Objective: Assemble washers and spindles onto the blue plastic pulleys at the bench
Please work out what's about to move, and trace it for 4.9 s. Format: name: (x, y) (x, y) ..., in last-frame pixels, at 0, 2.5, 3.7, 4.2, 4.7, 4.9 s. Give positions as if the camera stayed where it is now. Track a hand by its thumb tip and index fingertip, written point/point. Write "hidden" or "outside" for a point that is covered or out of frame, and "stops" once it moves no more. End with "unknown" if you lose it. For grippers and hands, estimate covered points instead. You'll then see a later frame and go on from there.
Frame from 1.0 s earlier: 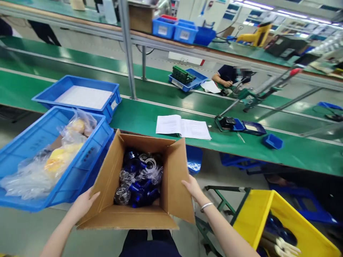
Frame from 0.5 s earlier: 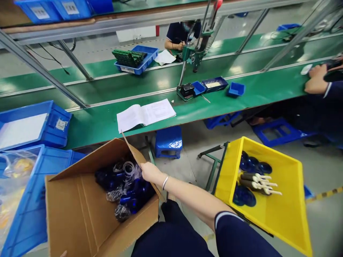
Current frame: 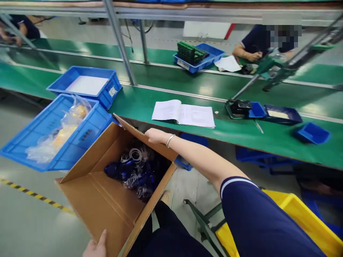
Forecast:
open cardboard box of blue plastic parts: (119, 184) (133, 145) (133, 142) (132, 143) (124, 150) (120, 151)
left hand: (106, 229)/(103, 241) (120, 175)/(122, 171) (118, 174)/(120, 172) (119, 171)/(122, 169) (112, 175)/(108, 176) (93, 173)/(72, 170)
right hand: (151, 139)/(148, 139) (150, 122)/(154, 119) (152, 120)/(156, 116) (152, 121)/(154, 117) (159, 133)/(160, 120) (166, 156)/(176, 144)

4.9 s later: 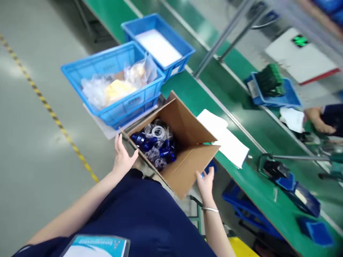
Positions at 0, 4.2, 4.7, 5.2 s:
open cardboard box of blue plastic parts: (169, 145) (166, 151) (162, 163) (158, 174)
left hand: (137, 148)/(122, 133) (130, 156)/(129, 146) unknown
right hand: (196, 171)/(209, 165) (200, 152)/(201, 150) unknown

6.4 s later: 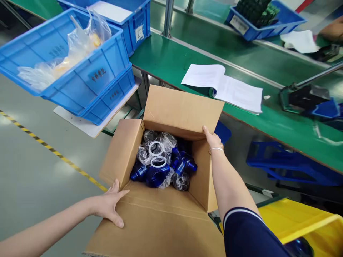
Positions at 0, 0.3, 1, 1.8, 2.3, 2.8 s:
open cardboard box of blue plastic parts: (163, 168) (166, 172) (162, 157) (162, 171) (161, 165) (165, 158)
left hand: (121, 229)/(126, 189) outside/(142, 208) (129, 203)/(134, 191) (121, 200)/(128, 197) (127, 199)/(119, 172) (123, 186)/(124, 167)
right hand: (204, 126)/(210, 135) (204, 128)/(210, 135) (201, 128)/(208, 136) (198, 142)/(199, 132) (202, 139)/(199, 133) (203, 139)/(202, 133)

